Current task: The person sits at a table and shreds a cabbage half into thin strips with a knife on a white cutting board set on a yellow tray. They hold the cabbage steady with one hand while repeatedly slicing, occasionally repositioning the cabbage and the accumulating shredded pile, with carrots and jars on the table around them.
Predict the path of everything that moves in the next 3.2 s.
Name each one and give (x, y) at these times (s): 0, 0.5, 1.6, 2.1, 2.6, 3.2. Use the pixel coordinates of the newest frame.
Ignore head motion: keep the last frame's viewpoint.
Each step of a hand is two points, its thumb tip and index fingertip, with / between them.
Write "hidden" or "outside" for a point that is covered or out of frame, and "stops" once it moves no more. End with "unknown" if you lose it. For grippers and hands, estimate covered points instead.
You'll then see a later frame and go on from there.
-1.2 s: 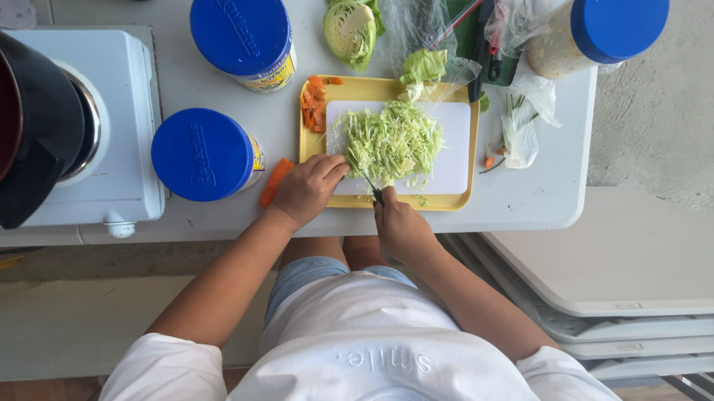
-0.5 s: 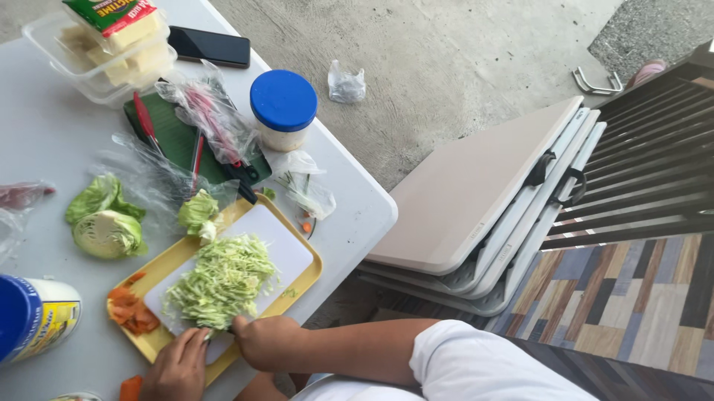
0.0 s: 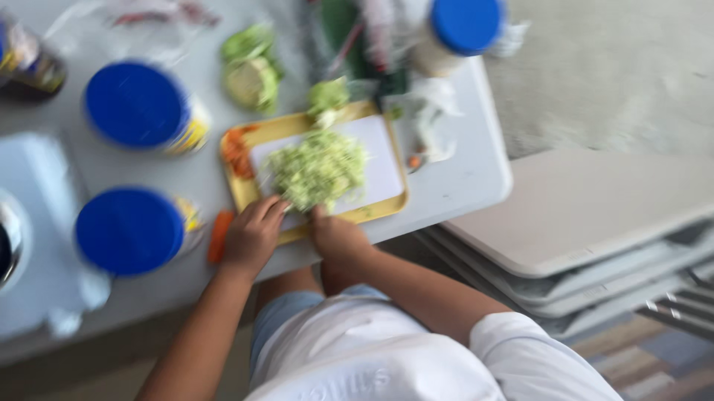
black-handled kitchen knife: (308, 213) (323, 220) (307, 213) (316, 218) (300, 211) (315, 218)
right hand: (312, 223)/(320, 215) (332, 235)/(344, 232) (313, 231)/(325, 225) (324, 233)/(336, 231) (310, 229)/(323, 227) (324, 234)/(335, 231)

